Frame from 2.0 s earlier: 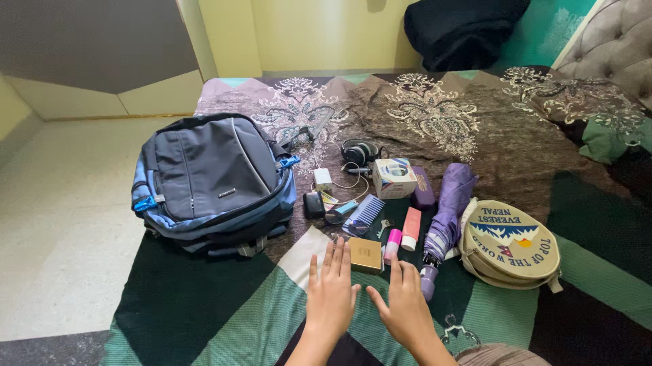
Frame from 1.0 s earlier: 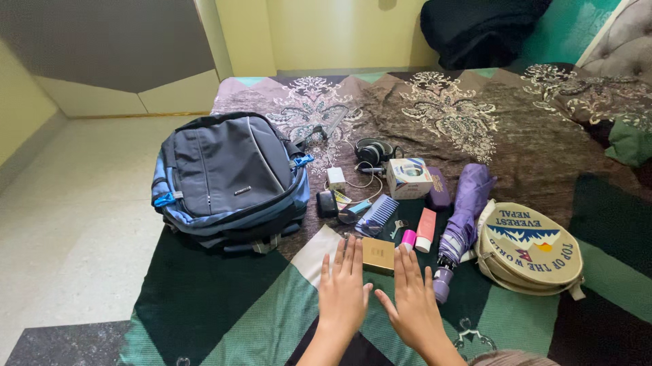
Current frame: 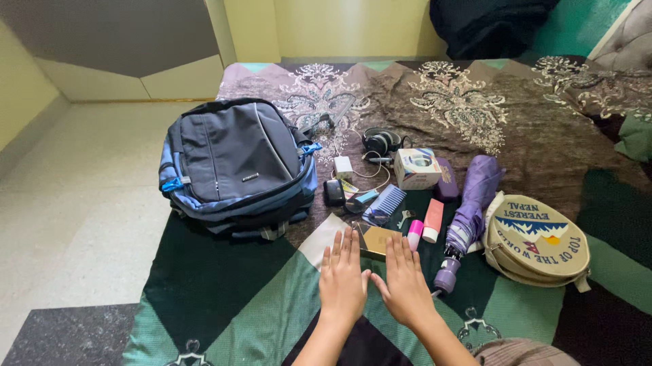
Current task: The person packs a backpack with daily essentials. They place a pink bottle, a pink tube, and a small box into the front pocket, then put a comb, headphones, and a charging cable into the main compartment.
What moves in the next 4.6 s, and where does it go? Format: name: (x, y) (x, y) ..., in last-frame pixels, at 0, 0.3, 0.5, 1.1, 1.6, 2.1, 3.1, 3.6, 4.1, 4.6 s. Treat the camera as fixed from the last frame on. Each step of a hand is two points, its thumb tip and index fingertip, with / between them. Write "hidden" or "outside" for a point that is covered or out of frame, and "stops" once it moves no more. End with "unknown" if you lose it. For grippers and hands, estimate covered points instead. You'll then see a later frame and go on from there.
black and blue backpack: (238, 165) (238, 165) (238, 165) (238, 165) (238, 165) (238, 165) (238, 165) (224, 163) (229, 172) (230, 189)
left hand: (368, 272)/(352, 231) (363, 269)/(348, 229) (363, 269)/(348, 229) (385, 272)/(372, 232) (397, 273)/(385, 233) (347, 259)/(328, 220) (260, 229)/(239, 194) (242, 219)/(240, 212) (232, 234)/(238, 231) (228, 257)/(231, 251)
right hand: (372, 275)/(392, 238) (374, 269)/(390, 234) (376, 270)/(394, 234) (400, 269)/(423, 236) (415, 269)/(440, 238) (364, 258)/(384, 225) (283, 234)/(291, 192) (284, 222)/(273, 188) (280, 231)/(276, 213) (279, 243)/(275, 239)

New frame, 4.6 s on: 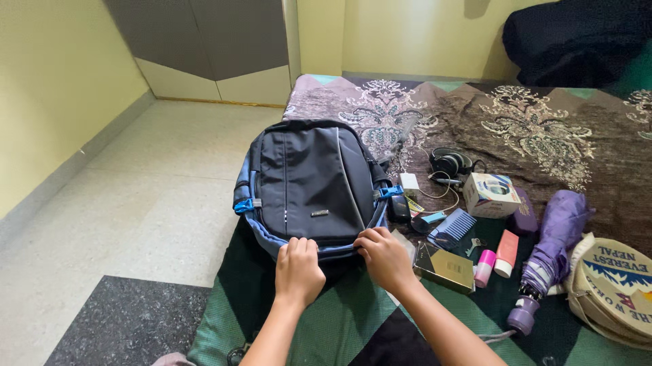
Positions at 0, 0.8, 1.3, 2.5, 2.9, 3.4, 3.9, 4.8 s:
left hand: (313, 257)/(315, 251) (347, 267)/(349, 254) (420, 268)/(420, 239) (487, 292)/(490, 260) (489, 293)/(489, 263) (488, 276)/(486, 250) (490, 249)/(490, 226) (489, 245)/(498, 228)
right hand: (360, 250)/(356, 245) (376, 268)/(392, 232) (430, 278)/(450, 241) (495, 293)/(519, 270) (497, 289)/(515, 270) (494, 277)/(508, 264) (492, 263)/(507, 264) (513, 261)/(514, 268)

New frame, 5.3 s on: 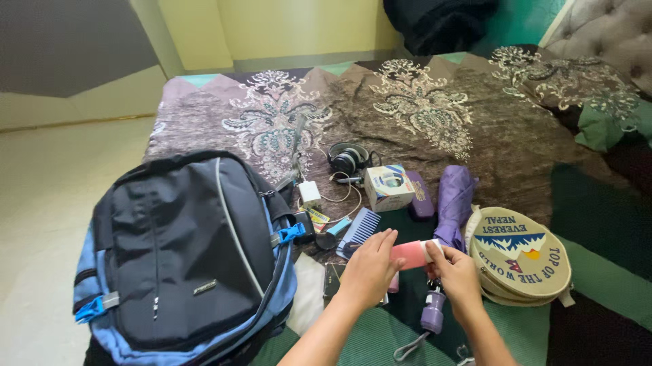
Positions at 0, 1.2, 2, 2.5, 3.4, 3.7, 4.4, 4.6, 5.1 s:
coral pink bottle with white cap: (414, 254) (197, 304) (102, 297) (119, 289) (87, 295) stops
left hand: (403, 261)/(393, 231) (209, 280)/(214, 272) (123, 280)/(132, 272) (137, 280)/(129, 272) (138, 300)/(127, 295) (156, 299)/(122, 295) (148, 305)/(134, 296) (147, 306)/(148, 283) (161, 314)/(147, 293)
right hand: (431, 245)/(423, 257) (221, 282)/(218, 279) (174, 282)/(171, 273) (158, 298)/(153, 285) (160, 312)/(186, 298) (157, 305)/(184, 299) (167, 310)/(184, 306) (170, 309)/(182, 310) (176, 307)/(182, 308)

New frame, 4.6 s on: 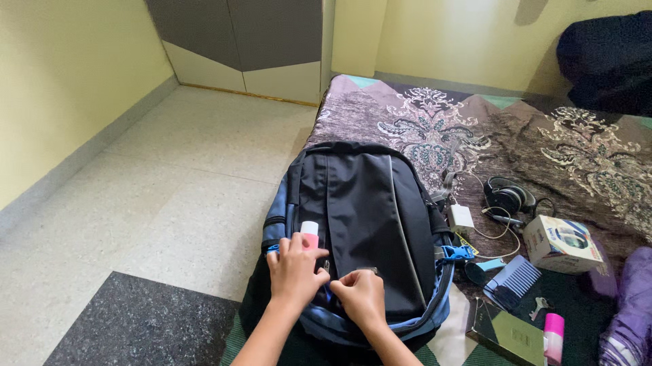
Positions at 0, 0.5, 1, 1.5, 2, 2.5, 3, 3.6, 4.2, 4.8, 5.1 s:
coral pink bottle with white cap: (310, 241) (310, 241) (310, 241) (310, 241) (310, 241) (310, 241) (310, 241) (310, 241) (303, 269) (299, 269) (301, 261)
left hand: (323, 273)/(326, 252) (330, 285)/(324, 261) (329, 272)/(323, 271) (328, 248)/(325, 247) (323, 200)/(321, 202) (321, 167)/(318, 169) (320, 156)/(317, 158) (315, 222)/(307, 206) (313, 250)/(297, 227) (309, 247)/(300, 226) (309, 255)/(291, 221)
right hand: (334, 283)/(340, 288) (337, 283)/(340, 286) (336, 283)/(340, 286) (338, 284)/(344, 287) (338, 285)/(343, 288) (340, 287)/(344, 290) (342, 292)/(345, 295) (341, 287)/(342, 291) (335, 269)/(340, 267) (338, 252)/(349, 244) (347, 242)/(355, 239)

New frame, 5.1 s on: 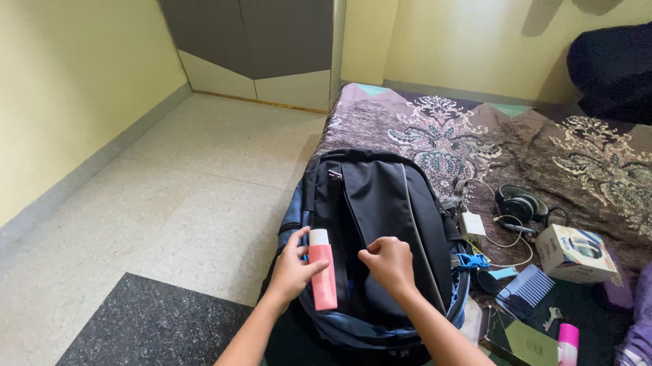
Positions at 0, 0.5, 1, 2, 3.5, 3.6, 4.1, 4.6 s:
coral pink bottle with white cap: (322, 269) (352, 229) (368, 228) hidden hidden hidden hidden hidden
left hand: (326, 263)/(308, 229) (353, 226)/(339, 207) (366, 222)/(354, 219) (341, 234)/(335, 215) (456, 318)/(448, 273) (467, 325)/(459, 278) (511, 352)/(504, 304) outside/(537, 329)
right hand: (363, 251)/(370, 248) (379, 240)/(384, 244) (384, 236)/(385, 241) (372, 245)/(376, 247) (459, 331)/(487, 288) (469, 335)/(499, 292) (517, 359)/(552, 322) (547, 362)/(569, 336)

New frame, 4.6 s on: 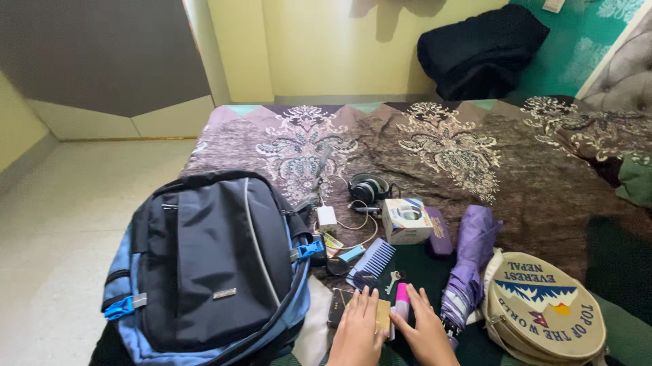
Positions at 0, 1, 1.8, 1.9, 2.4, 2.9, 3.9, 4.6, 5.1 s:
small roll-on with magenta cap: (401, 302) (404, 296) (409, 297) (411, 294) (411, 280) (394, 283) (283, 294) (178, 322) (168, 296)
left hand: (385, 334)/(373, 290) (405, 317)/(398, 289) (412, 316)/(404, 291) (413, 314)/(406, 289) (407, 275)/(402, 270) (392, 271)/(398, 277) (276, 269)/(293, 268) (159, 288)/(205, 275) (171, 296)/(192, 295)
right hand: (393, 315)/(409, 287) (408, 307)/(415, 293) (406, 306)/(413, 297) (407, 302)/(411, 290) (405, 288)/(409, 272) (387, 298)/(383, 301) (293, 302)/(286, 311) (212, 302)/(182, 330) (201, 282)/(183, 303)

